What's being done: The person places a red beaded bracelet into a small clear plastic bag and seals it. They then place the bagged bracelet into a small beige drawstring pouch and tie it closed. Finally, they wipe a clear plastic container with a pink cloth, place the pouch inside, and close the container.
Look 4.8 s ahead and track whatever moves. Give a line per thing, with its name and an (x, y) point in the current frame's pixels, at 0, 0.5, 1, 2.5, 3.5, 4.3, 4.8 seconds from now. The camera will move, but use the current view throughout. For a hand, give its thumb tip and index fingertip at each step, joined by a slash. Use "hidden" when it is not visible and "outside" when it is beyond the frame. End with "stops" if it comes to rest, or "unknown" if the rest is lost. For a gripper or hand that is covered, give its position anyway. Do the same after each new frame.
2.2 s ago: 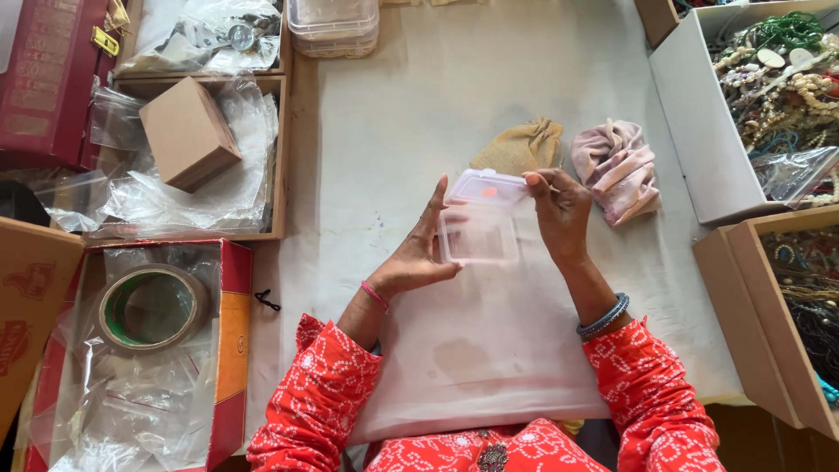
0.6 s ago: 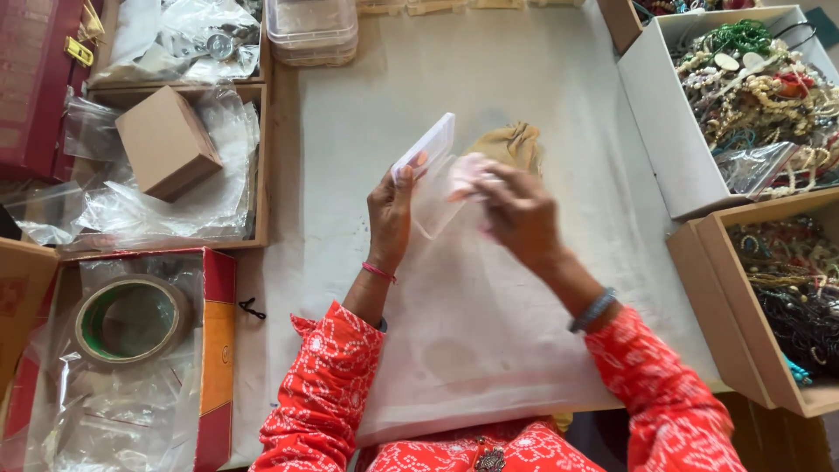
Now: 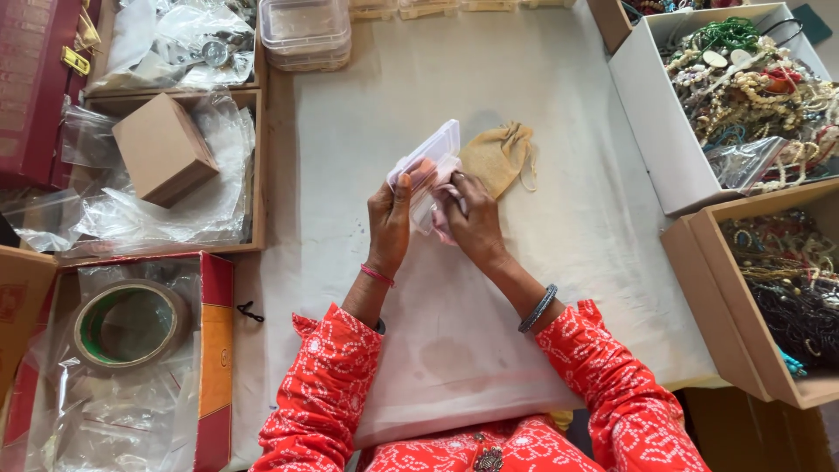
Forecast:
clear plastic hinged container: (427, 177) (416, 174) (418, 166) (424, 213) (405, 193) (431, 184) (434, 184)
pink cloth: (444, 199) (417, 221) (433, 190) (451, 180) (467, 196) (443, 215) (440, 270)
left hand: (405, 176)/(422, 162) (391, 171)/(404, 153) (402, 175)/(414, 158) (396, 177)/(419, 152) (370, 172)/(380, 138) (420, 186)/(434, 163) (422, 192)/(434, 164)
right hand: (446, 197)/(447, 181) (429, 233)/(409, 212) (435, 205)/(439, 184) (435, 212)/(429, 195) (472, 197)/(464, 183) (442, 225)/(442, 181) (437, 247)/(428, 225)

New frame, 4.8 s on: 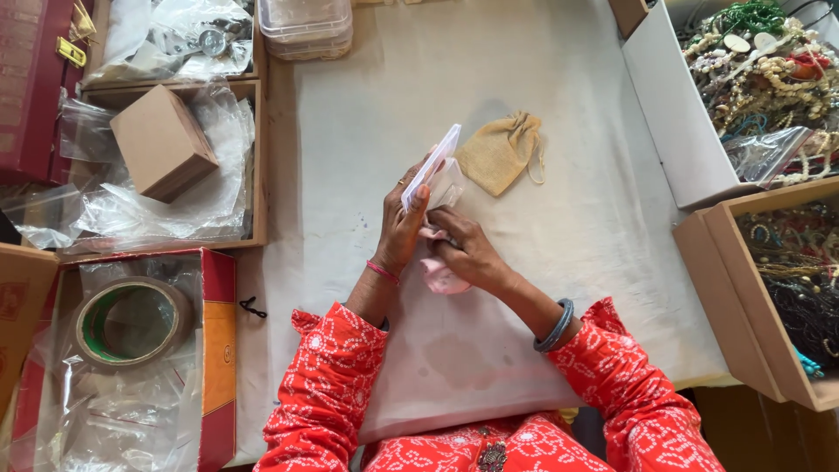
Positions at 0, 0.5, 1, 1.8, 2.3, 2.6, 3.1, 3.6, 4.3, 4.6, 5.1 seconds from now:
clear plastic hinged container: (435, 177) (448, 181) (403, 180) (408, 185) (449, 200) (455, 194) (419, 179) (390, 155) (403, 133) (395, 130) (395, 130)
pink cloth: (442, 265) (457, 225) (460, 229) (485, 199) (490, 220) (466, 242) (451, 219) (589, 205) (616, 193) stops
beige drawstring pouch: (498, 152) (498, 152) (498, 152) (498, 152) (498, 152) (498, 152) (498, 152) (498, 152) (500, 147) (504, 165) (478, 208)
left hand: (423, 185)/(436, 155) (441, 191)/(452, 157) (364, 167)/(391, 145) (364, 171)/(391, 151) (415, 175)/(442, 150) (423, 177)/(442, 158) (394, 181)/(403, 165) (368, 140)/(371, 136) (408, 161)/(362, 128) (471, 189)/(448, 146) (469, 201)/(476, 178)
right hand: (439, 241)/(430, 218) (464, 211)/(448, 196) (462, 221)/(451, 213) (489, 197)/(484, 186) (509, 215)/(474, 187) (451, 231)/(431, 222) (445, 228)/(445, 207) (577, 186)/(579, 164) (518, 131)/(529, 116) (534, 145)/(530, 129) (508, 200)/(493, 187)

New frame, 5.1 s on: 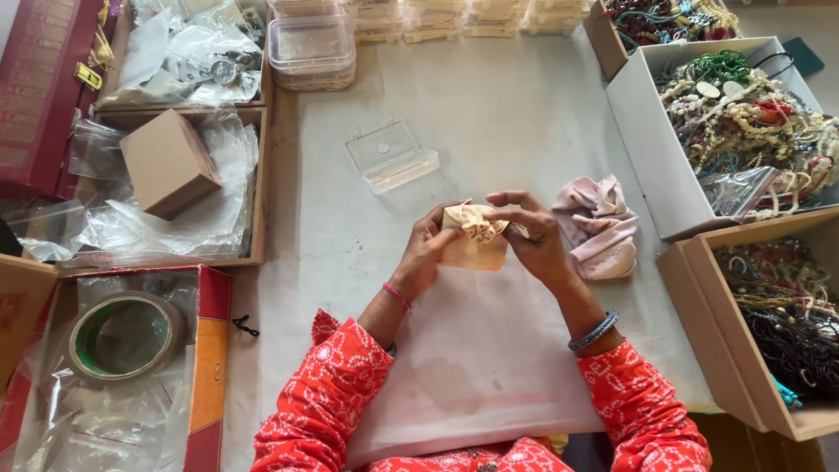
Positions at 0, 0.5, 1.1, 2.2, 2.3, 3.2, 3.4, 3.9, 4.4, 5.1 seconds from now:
clear plastic hinged container: (393, 157) (393, 157) (393, 157) (393, 157) (393, 157) (393, 157) (392, 159) (459, 197) stops
beige drawstring pouch: (473, 236) (482, 247) (474, 243) (463, 223) (464, 224) (485, 218) (495, 209) (471, 211) (459, 214) (461, 218)
left hand: (463, 226)/(470, 205) (479, 254)/(463, 186) (474, 246)/(460, 191) (463, 229)/(441, 184) (464, 230)/(443, 184) (457, 218)/(429, 159) (406, 193)/(389, 159) (431, 243)/(436, 233) (436, 242)/(428, 213) (446, 255)/(450, 224)
right hand: (501, 227)/(487, 214) (527, 200)/(500, 182) (493, 235)/(488, 225) (506, 226)/(503, 215) (498, 226)/(496, 217) (501, 219)/(500, 200) (514, 210)/(516, 191) (488, 209)/(490, 191) (479, 214)/(477, 199) (478, 218)/(474, 203)

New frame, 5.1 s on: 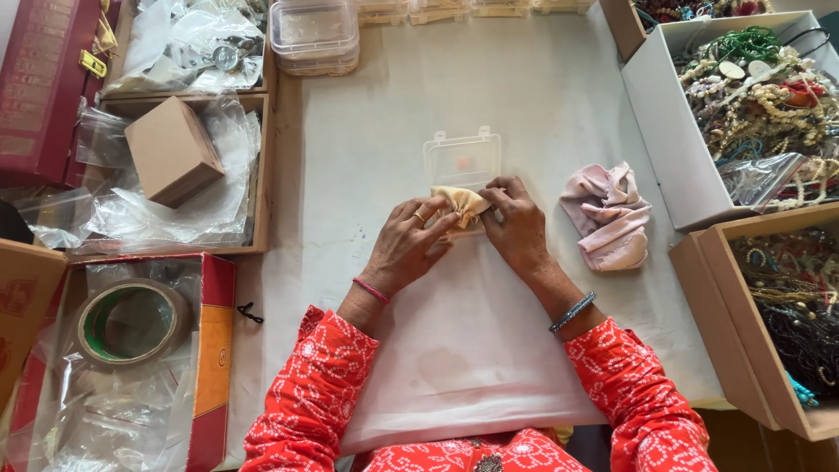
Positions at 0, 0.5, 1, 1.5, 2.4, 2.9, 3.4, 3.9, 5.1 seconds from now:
beige drawstring pouch: (460, 207) (456, 210) (451, 212) (450, 213) (457, 213) (460, 214) (478, 214) (471, 212) (459, 203)
left hand: (451, 245)/(455, 213) (443, 240)/(450, 225) (427, 233)/(442, 224) (424, 229)/(418, 213) (446, 221)/(442, 215) (443, 220)/(442, 216) (466, 228)/(462, 203) (466, 228)/(468, 204) (439, 229)/(443, 211)
right hand: (484, 207)/(480, 192) (476, 217)/(469, 200) (462, 223)/(455, 198) (455, 221)/(456, 202) (456, 224)/(457, 204) (457, 225)/(459, 202) (496, 204)/(496, 182) (483, 213)/(479, 204) (486, 204)/(485, 197)

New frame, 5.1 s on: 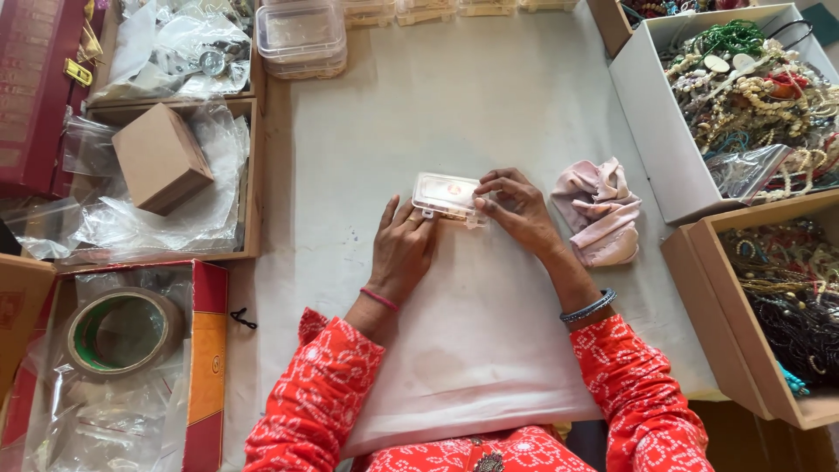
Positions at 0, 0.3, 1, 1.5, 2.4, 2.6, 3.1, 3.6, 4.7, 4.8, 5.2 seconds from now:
clear plastic hinged container: (451, 199) (446, 202) (448, 200) (448, 200) (438, 209) (433, 209) (428, 210) (426, 208) outside outside outside
beige drawstring pouch: (451, 201) (446, 203) (448, 200) (448, 200) (438, 210) (433, 209) (428, 210) (426, 208) outside outside outside
left hand: (432, 227)/(435, 209) (395, 222)/(401, 202) (427, 228)/(425, 200) (430, 221)/(425, 201) (428, 222)/(395, 171) (418, 214)/(386, 172) (414, 209)/(397, 180) (409, 209)/(397, 182) (415, 203)/(415, 184) stops
right hand: (478, 201)/(477, 194) (472, 209)/(473, 196) (470, 210)/(472, 194) (471, 210)/(472, 195) (468, 214)/(472, 175) (467, 215)/(469, 175) (451, 243)/(453, 185) (454, 233)/(467, 175) outside outside outside

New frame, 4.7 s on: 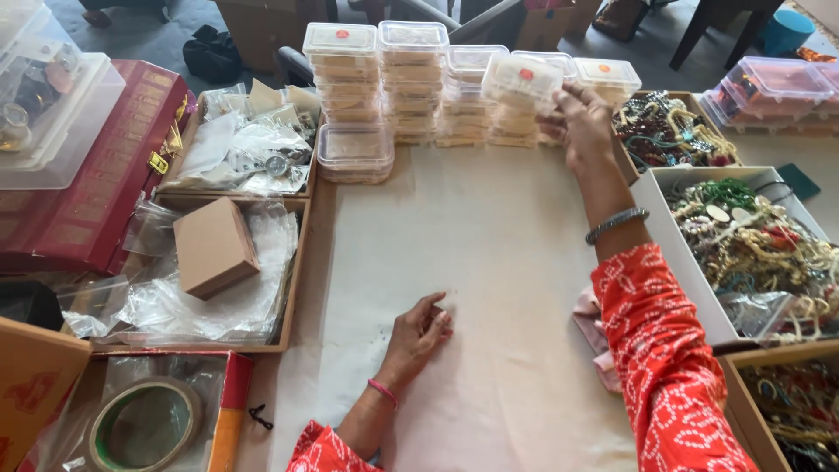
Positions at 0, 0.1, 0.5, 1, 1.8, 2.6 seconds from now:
clear plastic hinged container: (523, 83) (528, 68) (542, 52) (484, 51) (471, 51) hidden
pink cloth: (595, 334) (595, 334) (595, 334) (595, 334) (595, 334) (617, 301)
beige drawstring pouch: (523, 85) (528, 70) (542, 56) (484, 54) (471, 54) hidden
right hand: (559, 92)/(559, 85) (564, 74)/(565, 70) (581, 54)/(579, 60) (521, 39)/(524, 50) (538, 121)/(539, 115) (631, 324)/(623, 301)

